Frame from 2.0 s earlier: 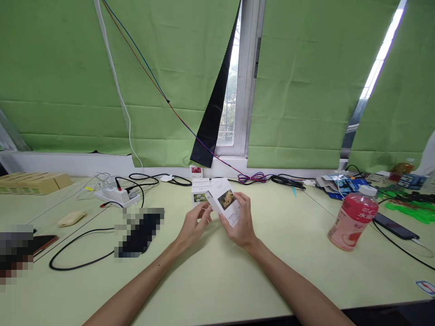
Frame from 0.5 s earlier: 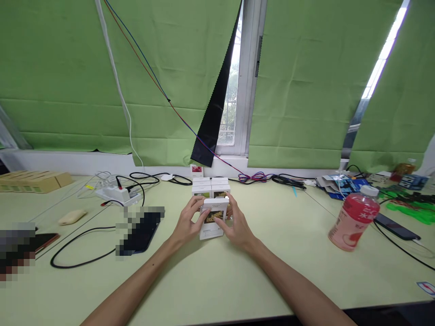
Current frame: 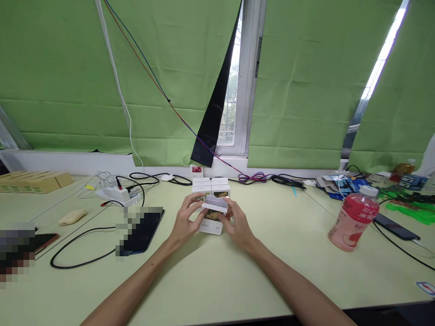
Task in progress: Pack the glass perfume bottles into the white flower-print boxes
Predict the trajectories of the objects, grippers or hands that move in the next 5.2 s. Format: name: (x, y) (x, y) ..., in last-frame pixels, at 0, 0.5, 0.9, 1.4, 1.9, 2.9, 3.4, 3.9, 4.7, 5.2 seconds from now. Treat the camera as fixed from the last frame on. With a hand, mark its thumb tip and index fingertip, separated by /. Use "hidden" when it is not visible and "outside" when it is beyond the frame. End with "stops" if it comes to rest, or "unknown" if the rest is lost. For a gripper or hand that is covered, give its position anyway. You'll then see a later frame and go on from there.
white flower-print box: (213, 216) (213, 215) (212, 215) (211, 215) (208, 214) (205, 222) (204, 226) (204, 232) stops
left hand: (206, 208)/(210, 207) (205, 208)/(207, 207) (204, 207)/(202, 198) (215, 219)/(208, 201) (214, 215)/(202, 204) (211, 220)/(209, 205) (212, 227)/(213, 210) (213, 235)/(215, 214) (216, 235)/(216, 215) (218, 234)/(217, 212)
right hand: (221, 215)/(222, 199) (222, 214)/(223, 204) (222, 213)/(222, 208) (221, 215)/(219, 208) (220, 216)/(214, 209) (229, 212)/(228, 195) (229, 213)/(228, 195) (229, 213)/(225, 195) (226, 213)/(230, 202) (225, 212)/(228, 206)

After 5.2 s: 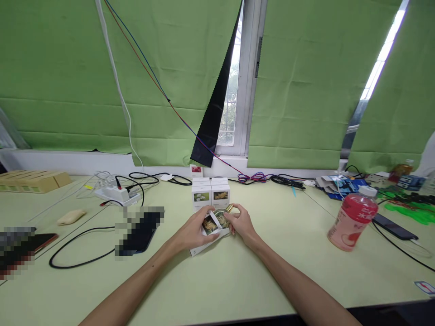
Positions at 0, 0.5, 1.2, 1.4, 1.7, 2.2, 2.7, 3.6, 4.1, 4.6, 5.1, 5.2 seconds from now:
right hand: (224, 212)/(228, 206) (224, 213)/(229, 208) (223, 215)/(229, 209) (223, 214)/(229, 209) (222, 215)/(228, 211) (222, 213)/(229, 211) (227, 207)/(232, 212) (230, 206)/(234, 214) stops

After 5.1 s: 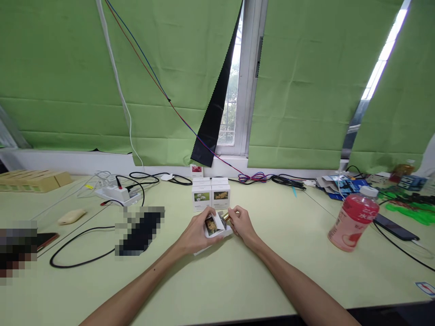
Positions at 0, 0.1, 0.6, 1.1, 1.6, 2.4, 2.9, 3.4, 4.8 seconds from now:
right hand: (227, 207)/(233, 216) (228, 207)/(233, 216) (227, 208)/(231, 217) (227, 209)/(230, 217) (225, 211)/(227, 219) (223, 213)/(225, 222) (223, 212)/(225, 224) (222, 213)/(224, 226) (223, 210)/(220, 220)

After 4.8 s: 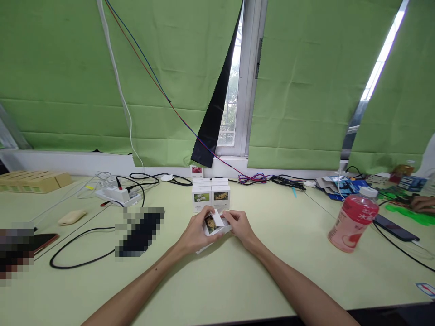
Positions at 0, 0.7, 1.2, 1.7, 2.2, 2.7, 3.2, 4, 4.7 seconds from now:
left hand: (221, 233)/(216, 216) (223, 232)/(215, 213) (222, 229)/(212, 212) (221, 223)/(207, 207) (220, 220)/(206, 206) (217, 216)/(208, 205) (217, 216)/(209, 204) (215, 215)/(209, 204) (214, 214)/(208, 205)
right hand: (223, 211)/(220, 220) (225, 207)/(225, 209) (229, 205)/(226, 208) (229, 205)/(226, 209) (227, 209)/(222, 206) (225, 212)/(218, 205) (221, 215)/(215, 209) stops

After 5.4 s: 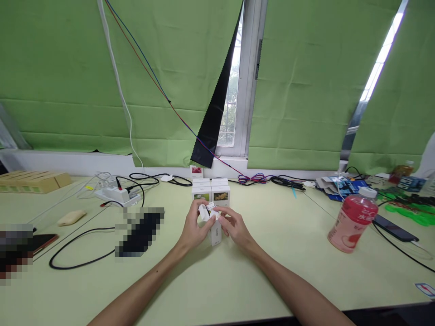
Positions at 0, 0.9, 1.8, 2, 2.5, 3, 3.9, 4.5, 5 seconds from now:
left hand: (213, 214)/(209, 205) (213, 215)/(214, 205) (214, 215)/(203, 202) (214, 215)/(203, 205) (214, 215)/(211, 204) (215, 215)/(215, 198) (216, 214)/(215, 195) (217, 215)/(217, 204) (217, 217)/(220, 206)
right hand: (219, 217)/(213, 210) (222, 213)/(220, 204) (219, 212)/(214, 206) (219, 212)/(214, 206) (218, 213)/(214, 206) (218, 213)/(214, 207) (218, 214)/(213, 208) (218, 215)/(214, 208) (224, 208)/(215, 212)

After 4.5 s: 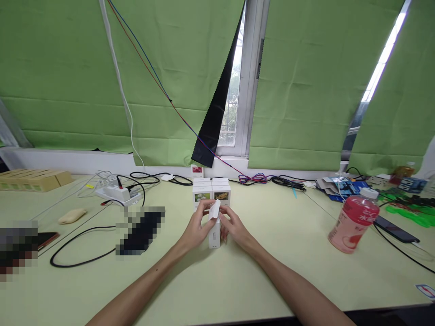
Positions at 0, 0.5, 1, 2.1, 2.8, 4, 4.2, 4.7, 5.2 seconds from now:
left hand: (218, 215)/(218, 203) (217, 216)/(221, 206) (216, 218)/(225, 208) (212, 211)/(216, 205) stops
right hand: (219, 214)/(214, 208) (225, 207)/(216, 211) (223, 209)/(217, 208) (225, 209)/(222, 206) (225, 209)/(224, 206) (230, 206)/(222, 208) stops

